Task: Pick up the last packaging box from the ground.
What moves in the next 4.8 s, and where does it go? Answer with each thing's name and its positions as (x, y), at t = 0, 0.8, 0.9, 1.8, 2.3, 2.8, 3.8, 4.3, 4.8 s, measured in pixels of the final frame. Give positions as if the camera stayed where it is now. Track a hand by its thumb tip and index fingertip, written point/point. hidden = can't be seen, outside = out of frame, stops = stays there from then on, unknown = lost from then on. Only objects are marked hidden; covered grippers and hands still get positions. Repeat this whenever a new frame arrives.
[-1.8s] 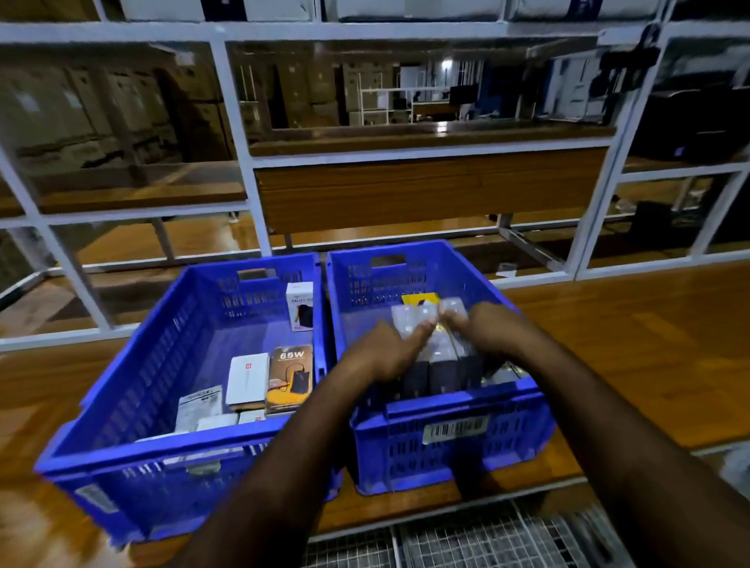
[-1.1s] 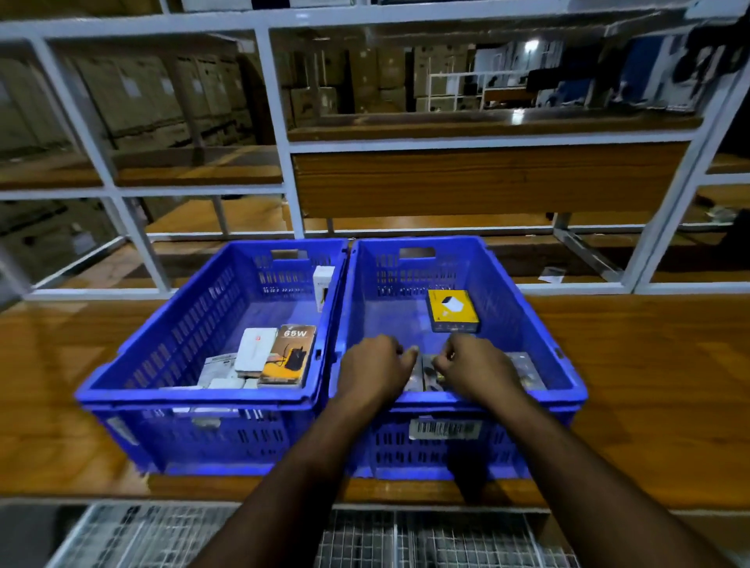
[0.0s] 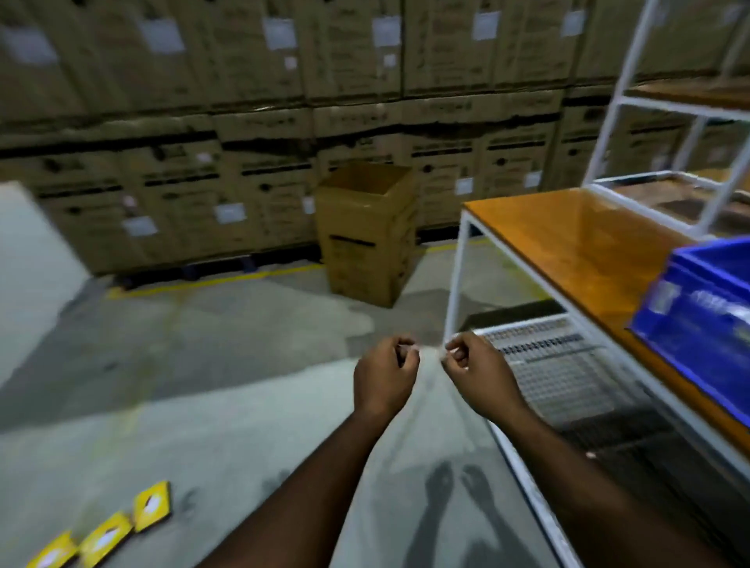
yellow and grey Lapcare box: hidden outside outside outside outside outside outside outside (3, 553)
yellow and grey Lapcare box: (53, 553) (53, 553) (53, 553) (53, 553) (53, 553) (53, 553) (43, 564) (59, 559) (19, 550)
left hand: (415, 347)/(415, 345) (9, 475)/(13, 472) outside outside outside outside outside outside outside/(10, 548)
right hand: (443, 357)/(447, 350) (56, 465)/(62, 453) (25, 461)/(28, 451) outside outside outside outside/(47, 567) (23, 565)/(63, 561) outside/(17, 547)

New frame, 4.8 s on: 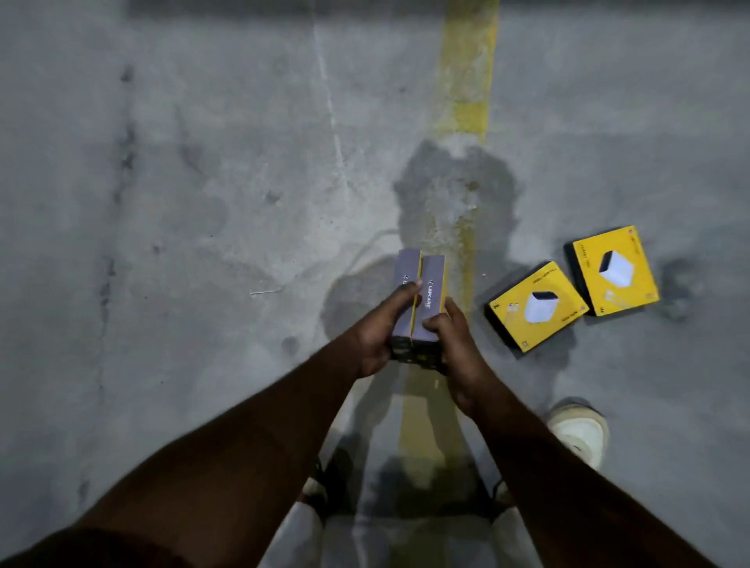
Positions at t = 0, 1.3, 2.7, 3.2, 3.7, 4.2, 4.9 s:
yellow and grey Lapcare box: (405, 299) (493, 251) (592, 217) hidden hidden hidden hidden
yellow and grey Lapcare box: (431, 301) (515, 261) (610, 227) hidden hidden hidden hidden
yellow and grey Lapcare box: (538, 307) (550, 295) (679, 229) hidden hidden hidden hidden
yellow and grey Lapcare box: (614, 271) (614, 271) (681, 261) hidden hidden hidden hidden
left hand: (419, 292)/(438, 306) (551, 270)/(487, 262) (679, 269)/(649, 257) unknown
right hand: (422, 321)/(427, 295) (537, 304)/(546, 294) outside/(718, 256) unknown

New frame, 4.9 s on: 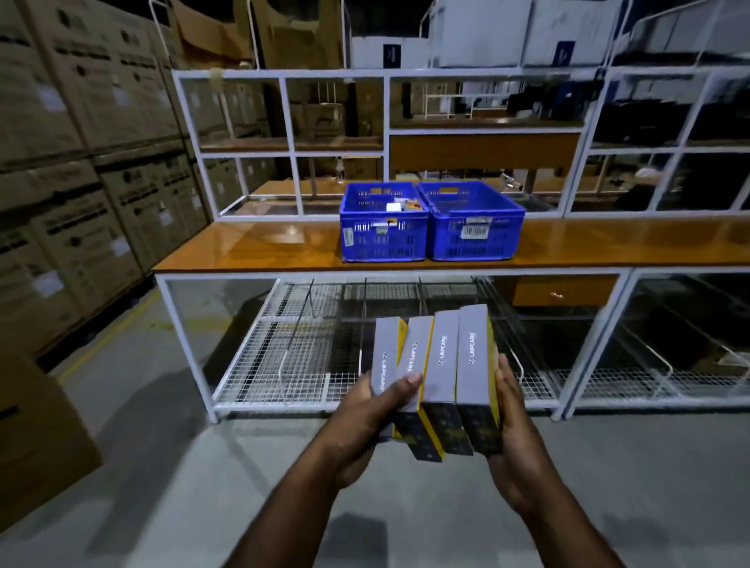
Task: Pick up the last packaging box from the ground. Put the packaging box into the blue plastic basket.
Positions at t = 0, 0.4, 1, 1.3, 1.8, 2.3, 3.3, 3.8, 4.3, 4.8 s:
yellow and grey Lapcare box: (387, 361) (419, 282) (431, 193) (439, 171) (443, 174) (440, 180) (436, 191) (436, 191) hidden hidden
yellow and grey Lapcare box: (415, 369) (435, 283) (444, 196) (451, 174) (453, 182) (455, 187) hidden hidden hidden hidden
yellow and grey Lapcare box: (443, 369) (454, 296) (464, 209) (468, 183) (460, 195) (462, 199) (462, 207) (459, 205) stops
yellow and grey Lapcare box: (477, 369) (480, 297) (489, 215) (488, 186) (470, 192) (474, 212) (478, 223) (485, 241) (507, 237) (507, 237)
left hand: (427, 382)/(423, 362) (451, 293)/(439, 284) (445, 201)/(441, 198) (450, 175)/(447, 173) (464, 168)/(442, 169) (461, 173)/(448, 179) (465, 210)/(462, 212) (461, 196)/(457, 194) (427, 181)/(426, 183) (386, 188)/(386, 190)
right hand: (497, 366)/(492, 343) (494, 283)/(490, 267) (480, 192)/(480, 196) (483, 170)/(476, 174) (478, 163)/(478, 163) (478, 160)/(465, 168) (465, 183)/(467, 195) (466, 204)/(483, 198) (449, 191)/(454, 189) (408, 184)/(409, 182)

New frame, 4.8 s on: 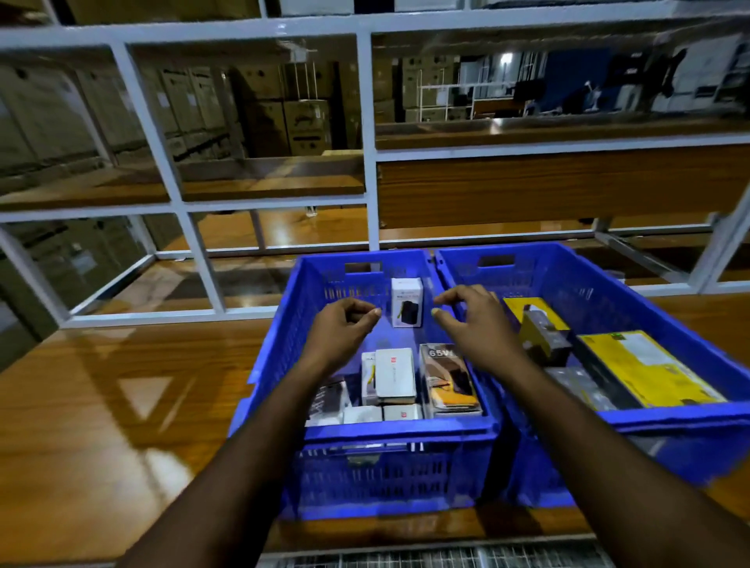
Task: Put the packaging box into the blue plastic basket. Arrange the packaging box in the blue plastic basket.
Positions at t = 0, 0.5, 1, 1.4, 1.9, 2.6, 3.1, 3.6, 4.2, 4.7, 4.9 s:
white Halley power bank box: (368, 375) (368, 375) (368, 375) (359, 385) (355, 348) (351, 269) (341, 257) (362, 262) (338, 242) (352, 253) (350, 252)
left hand: (374, 313)/(373, 317) (342, 308)/(336, 313) (341, 324)/(331, 322) (341, 312)/(335, 313) (344, 302)/(336, 309) (355, 261)/(370, 268) (356, 268)/(373, 276) (355, 262)/(373, 281) (356, 275)/(375, 277) (374, 285)/(372, 273) (369, 285)/(364, 271)
right hand: (431, 311)/(433, 306) (357, 320)/(372, 313) (375, 363)/(389, 360) (369, 380)/(374, 385) (353, 342)/(357, 335) (378, 242)/(366, 260) (374, 247)/(368, 259) (379, 253)/(392, 256) (378, 246)/(365, 257) (369, 262)/(384, 257) (368, 259)/(378, 256)

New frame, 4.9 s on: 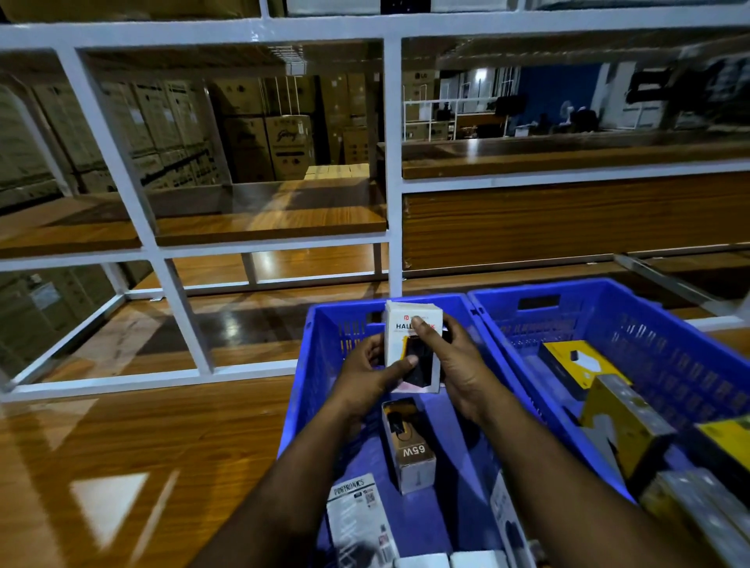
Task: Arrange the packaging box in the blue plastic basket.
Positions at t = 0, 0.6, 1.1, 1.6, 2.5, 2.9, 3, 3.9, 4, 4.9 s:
white Halley power bank box: (414, 347) (396, 351) (403, 352) (410, 350) (407, 359) stops
white Halley power bank box: (408, 444) (408, 444) (408, 444) (408, 444) (407, 450) (392, 389) (397, 361) (383, 332) (393, 332) (367, 341)
left hand: (412, 360)/(401, 337) (398, 367)/(379, 349) (401, 374)/(382, 353) (401, 366)/(398, 356) (376, 369)/(366, 364) (378, 368)/(370, 369) (384, 359)/(383, 368) (392, 348)/(395, 337) (394, 350)/(399, 335) (390, 368)/(354, 354)
right hand: (410, 327)/(417, 316) (470, 317)/(461, 329) (480, 321)/(468, 331) (460, 328)/(449, 338) (384, 430)/(404, 403) (393, 381)/(409, 374) (409, 364)/(410, 364) (430, 338)/(434, 310) (424, 330)/(430, 322) (431, 332)/(438, 323)

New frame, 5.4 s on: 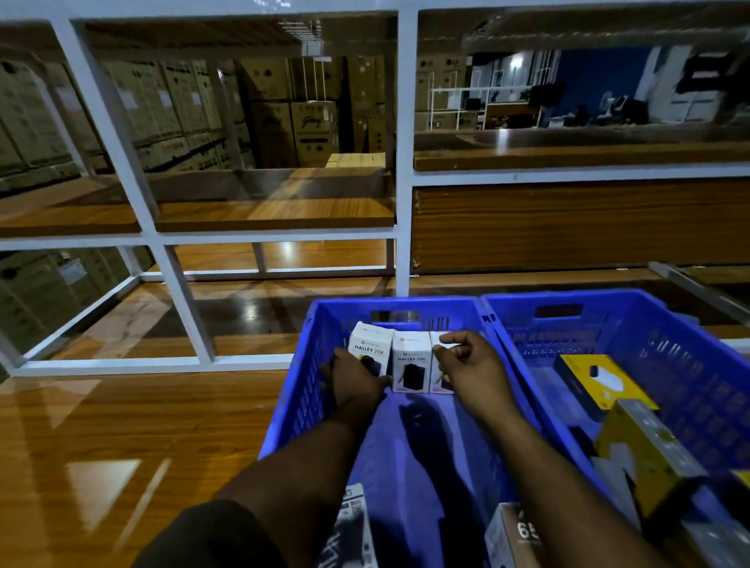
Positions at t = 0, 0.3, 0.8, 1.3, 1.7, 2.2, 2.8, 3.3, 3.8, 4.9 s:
white Halley power bank box: (516, 536) (516, 536) (516, 536) (516, 536) outside (465, 417) (421, 359) (453, 374) (435, 362) (440, 399)
left hand: (391, 380)/(349, 361) (407, 375)/(362, 361) (403, 378)/(369, 361) (413, 380)/(397, 381) (469, 452)/(448, 436) (444, 388)/(458, 415) (404, 377)/(440, 396) (415, 366)/(429, 376) (409, 373)/(434, 378) (437, 427)/(428, 393)
right hand: (436, 347)/(438, 342) (441, 347)/(443, 345) (441, 356)/(439, 358) (457, 430)/(505, 454) outside/(512, 542) (470, 403)/(477, 384) (457, 340)/(427, 346) (456, 342)/(445, 346) (447, 350)/(440, 336) (556, 339)/(548, 356)

